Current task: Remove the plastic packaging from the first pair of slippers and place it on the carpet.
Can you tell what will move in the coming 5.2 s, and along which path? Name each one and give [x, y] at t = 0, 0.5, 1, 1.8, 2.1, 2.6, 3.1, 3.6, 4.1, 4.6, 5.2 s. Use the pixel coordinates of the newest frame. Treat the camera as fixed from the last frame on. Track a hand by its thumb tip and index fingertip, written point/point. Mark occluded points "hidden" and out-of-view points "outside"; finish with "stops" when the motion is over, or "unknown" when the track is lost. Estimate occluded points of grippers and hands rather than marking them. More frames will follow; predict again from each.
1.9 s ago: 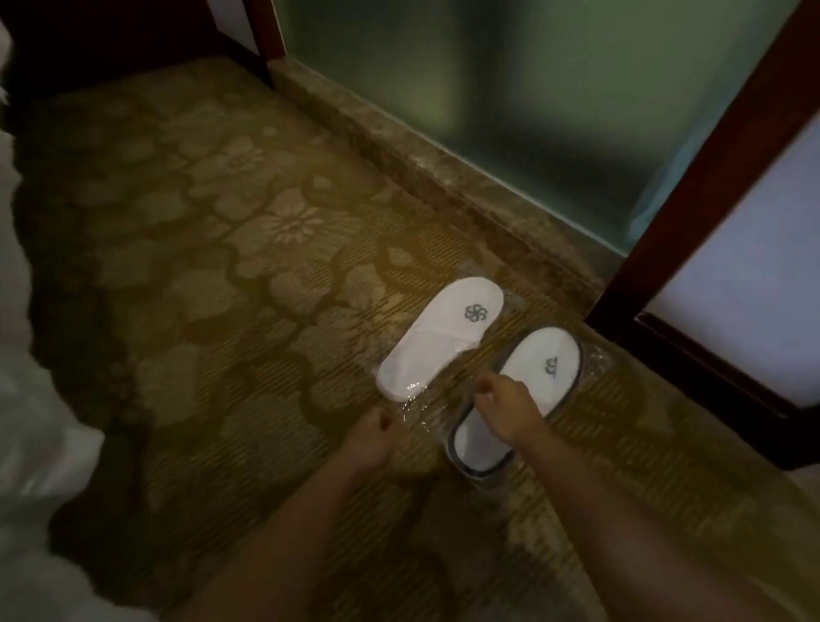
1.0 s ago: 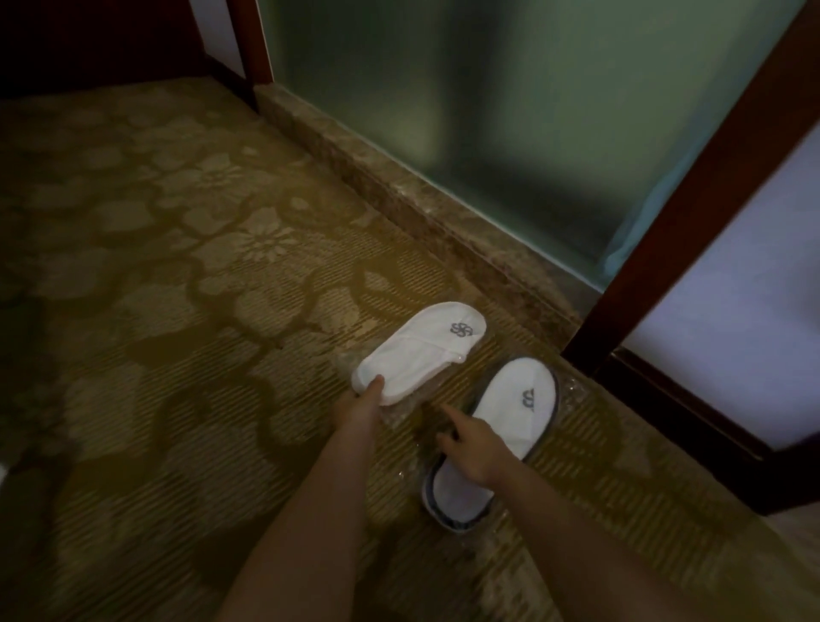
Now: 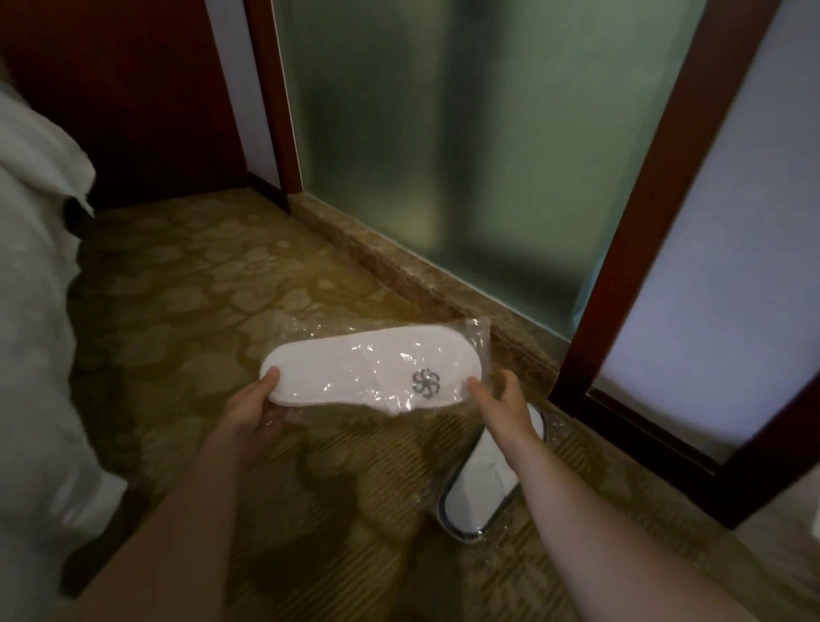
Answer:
white slipper with flower logo: [373, 368] [398, 351] [372, 342] [328, 364] [322, 362] [316, 365] [351, 364] [327, 356] [311, 363] [345, 361] [361, 361]
clear plastic wrapper: [373, 368] [398, 352] [374, 346] [328, 369] [322, 368] [316, 371] [350, 373] [351, 358] [326, 368] [354, 363] [312, 364]
left hand: [281, 373]/[290, 380] [289, 342]/[306, 349] [392, 354]/[374, 358] [357, 368]/[340, 379] [351, 370]/[332, 377] [342, 375]/[324, 380] [363, 379]/[349, 376] [336, 364]/[329, 376] [331, 367]/[325, 377] [350, 367]/[351, 375] [324, 367]/[326, 373]
right hand: [468, 375]/[494, 366] [480, 373]/[480, 379] [451, 359]/[451, 364] [420, 393]/[422, 378] [430, 388]/[428, 392] [458, 363]/[453, 383] [442, 407]/[446, 425] [468, 383]/[463, 391] [473, 353]/[462, 349] [421, 365]/[423, 365] [437, 358]/[434, 358]

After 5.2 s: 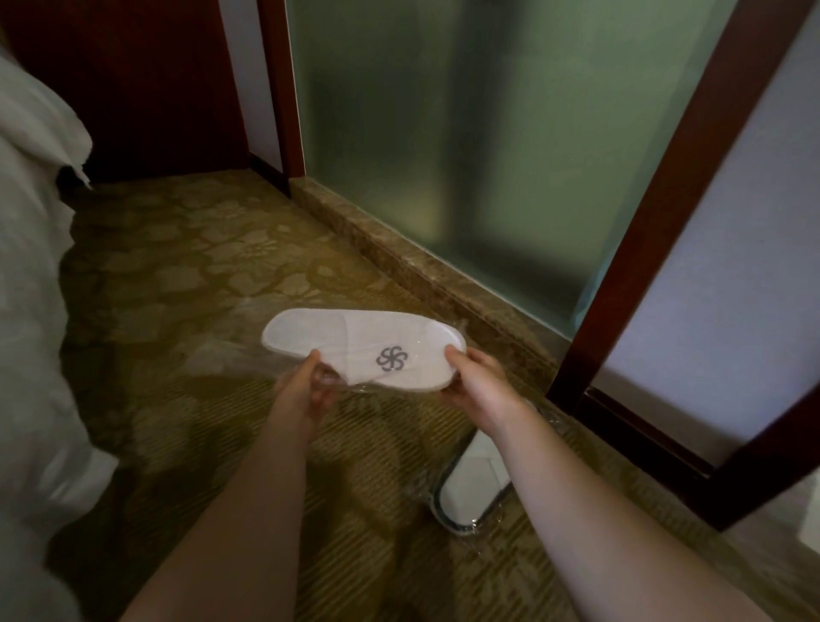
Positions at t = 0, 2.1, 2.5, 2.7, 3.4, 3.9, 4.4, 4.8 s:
white slipper with flower logo: [365, 348] [504, 365] [515, 379] [512, 381] [474, 380] [424, 381] [396, 366] [391, 372]
white slipper with folded strap: hidden hidden hidden hidden [466, 403] [421, 415] [398, 406] [392, 411]
clear plastic wrapper: [314, 349] hidden [393, 392] [398, 394] [410, 382] stops
right hand: [442, 349]/[439, 349] [545, 401]/[556, 409] [562, 410]/[567, 413] [562, 411]/[567, 414] [553, 393]/[556, 389] [528, 366]/[510, 374] [510, 341]/[472, 350] [500, 345]/[481, 352]

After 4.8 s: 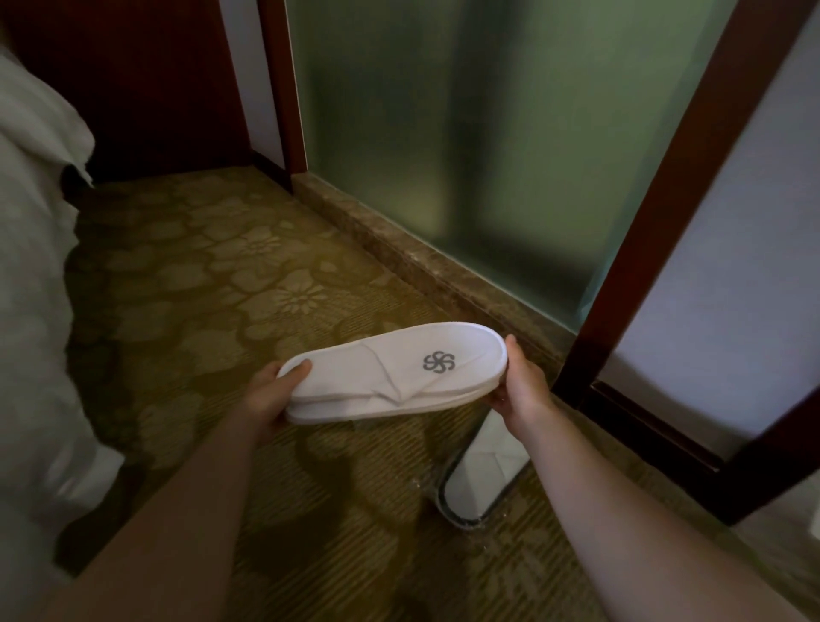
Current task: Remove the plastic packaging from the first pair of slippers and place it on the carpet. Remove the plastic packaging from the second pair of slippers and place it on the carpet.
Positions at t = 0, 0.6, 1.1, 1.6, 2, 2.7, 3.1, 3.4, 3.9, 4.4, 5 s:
white slipper with flower logo: [395, 367] [351, 369] [253, 415] [220, 481] [209, 491] [262, 489] stops
white slipper with folded strap: [395, 407] [368, 411] [235, 479] [177, 544] [180, 556] [280, 617] stops
dark-trimmed white slipper: [492, 462] [492, 462] [492, 462] [492, 462] [492, 462] [492, 462] [492, 462] [492, 462] [494, 457] [499, 454] [473, 392]
clear plastic wrapper: [489, 466] [489, 466] [489, 466] [489, 466] [489, 466] [489, 466] [489, 466] [489, 466] [496, 459] [502, 455] [475, 390]
left hand: [310, 362]/[304, 365] [270, 368]/[261, 375] [191, 438]/[181, 438] [172, 502]/[161, 501] [155, 518]/[145, 519] [203, 507]/[160, 488] [333, 398]/[330, 401] [427, 395]/[415, 397] [462, 463]/[450, 460] [470, 483]/[462, 475] [444, 387]/[423, 378]
right hand: [504, 338]/[484, 346] [477, 355]/[471, 362] [408, 422]/[405, 428] [359, 484]/[358, 490] [346, 499]/[350, 501] [356, 479]/[364, 481] [413, 425]/[413, 435] [482, 429]/[476, 439] [511, 472]/[528, 477] [490, 472]/[494, 486] [478, 421]/[474, 412]

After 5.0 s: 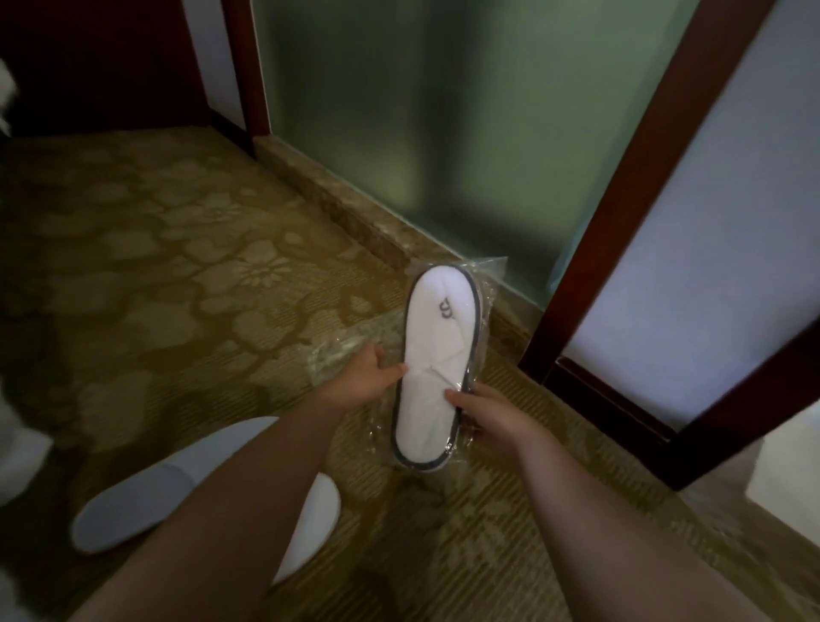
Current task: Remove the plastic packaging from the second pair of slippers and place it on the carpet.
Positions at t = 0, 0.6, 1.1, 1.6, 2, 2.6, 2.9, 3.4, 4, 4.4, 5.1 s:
dark-trimmed white slipper: [437, 367] [310, 352] [290, 397] [286, 424] [281, 420] [302, 421] [278, 436] [289, 442] [290, 439] [324, 428] [312, 445]
clear plastic wrapper: [439, 364] [311, 341] [295, 385] [292, 413] [283, 416] [305, 417] [282, 434] [288, 440] [292, 435] [331, 420] [319, 438]
left hand: [408, 361]/[387, 353] [287, 274]/[289, 291] [283, 291]/[287, 304] [306, 292]/[298, 317] [315, 306]/[314, 340] [339, 311]/[336, 344] [325, 344]/[319, 368] [351, 360]/[322, 384] [351, 362]/[323, 383] [371, 349]/[354, 368] [357, 373]/[347, 383]
right hand: [442, 396]/[438, 387] [338, 389]/[345, 360] [403, 292]/[436, 229] [395, 302]/[395, 258] [402, 292]/[398, 286] [456, 289]/[443, 290] [399, 327]/[402, 316] [392, 339]/[396, 349] [413, 334]/[410, 348] [472, 321]/[462, 336] [428, 346]/[414, 344]

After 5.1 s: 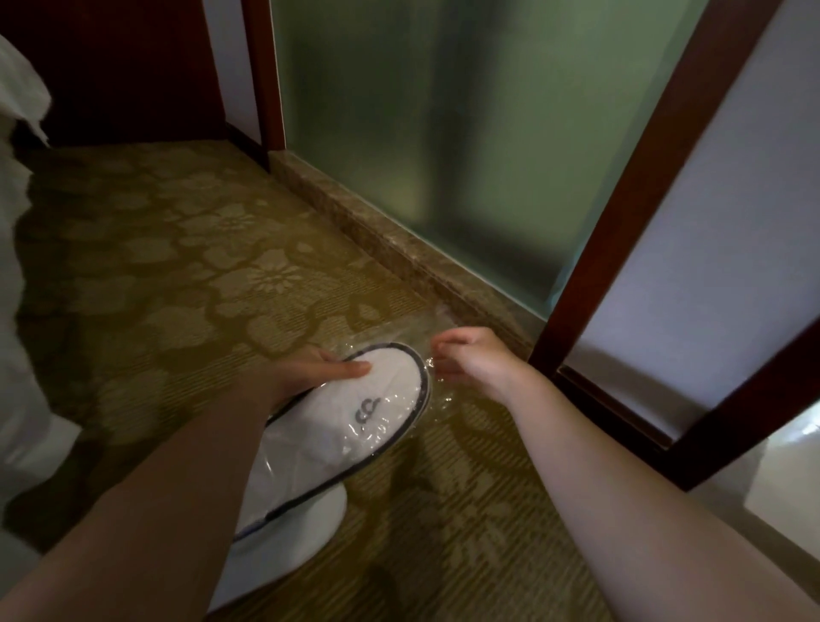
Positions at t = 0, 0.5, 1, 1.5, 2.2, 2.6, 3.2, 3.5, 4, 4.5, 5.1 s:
dark-trimmed white slipper: [327, 439] [336, 443] [383, 344] [364, 308] [379, 321] [423, 334] [455, 338] [479, 344] [516, 340] [525, 331] [529, 349]
dark-trimmed white slipper: hidden hidden hidden hidden hidden hidden [449, 367] [471, 372] [504, 372] [512, 366] [518, 382]
clear plastic wrapper: [333, 432] [346, 435] [390, 345] [359, 309] [349, 316] [314, 319] [320, 318] [319, 315] [343, 322] [410, 340] [465, 362]
left hand: [371, 371]/[360, 382] [385, 387]/[370, 396] [336, 345]/[287, 320] [319, 296]/[328, 309] [300, 303]/[306, 317] [279, 316]/[288, 325] [287, 317]/[290, 326] [280, 327]/[286, 333] [300, 348]/[298, 349] [370, 366]/[382, 358] [436, 394]/[434, 400]
right hand: [437, 350]/[424, 347] [411, 380]/[414, 384] [464, 345]/[458, 352] [460, 340]/[454, 342] [467, 325]/[467, 326] [512, 330]/[512, 339] [543, 341]/[536, 355] [568, 352]/[563, 368] [589, 369]/[593, 388] [578, 372]/[585, 384] [583, 389]/[587, 399]

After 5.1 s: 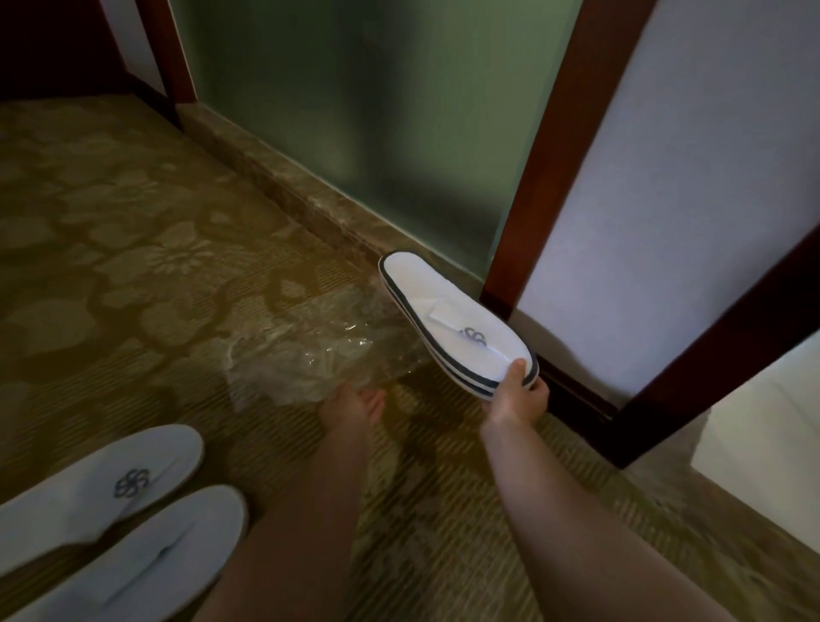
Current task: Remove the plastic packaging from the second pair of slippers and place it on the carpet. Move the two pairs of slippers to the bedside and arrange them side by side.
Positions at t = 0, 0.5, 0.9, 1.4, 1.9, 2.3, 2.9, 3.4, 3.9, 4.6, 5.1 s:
dark-trimmed white slipper: [456, 322] [455, 331] [458, 340] [337, 405] [266, 396] [291, 397] [309, 386] [359, 409] [322, 608] hidden hidden
dark-trimmed white slipper: [445, 362] [446, 370] [451, 375] [390, 406] [304, 450] [338, 431] [264, 390] [268, 420] outside hidden hidden
left hand: [349, 384]/[354, 388] [367, 395]/[401, 423] [386, 352]/[397, 375] [347, 427]/[324, 330] [266, 341]/[271, 359] [245, 319]/[281, 342] [260, 344]/[272, 352] [240, 372]/[244, 375] [125, 532]/[139, 556] unknown
right hand: [515, 365]/[523, 374] [515, 367]/[521, 374] [532, 354]/[530, 367] [426, 308]/[431, 330] [324, 321]/[297, 350] [335, 335]/[329, 343] [334, 335]/[311, 343] [393, 361]/[392, 369] [352, 499]/[359, 509] unknown

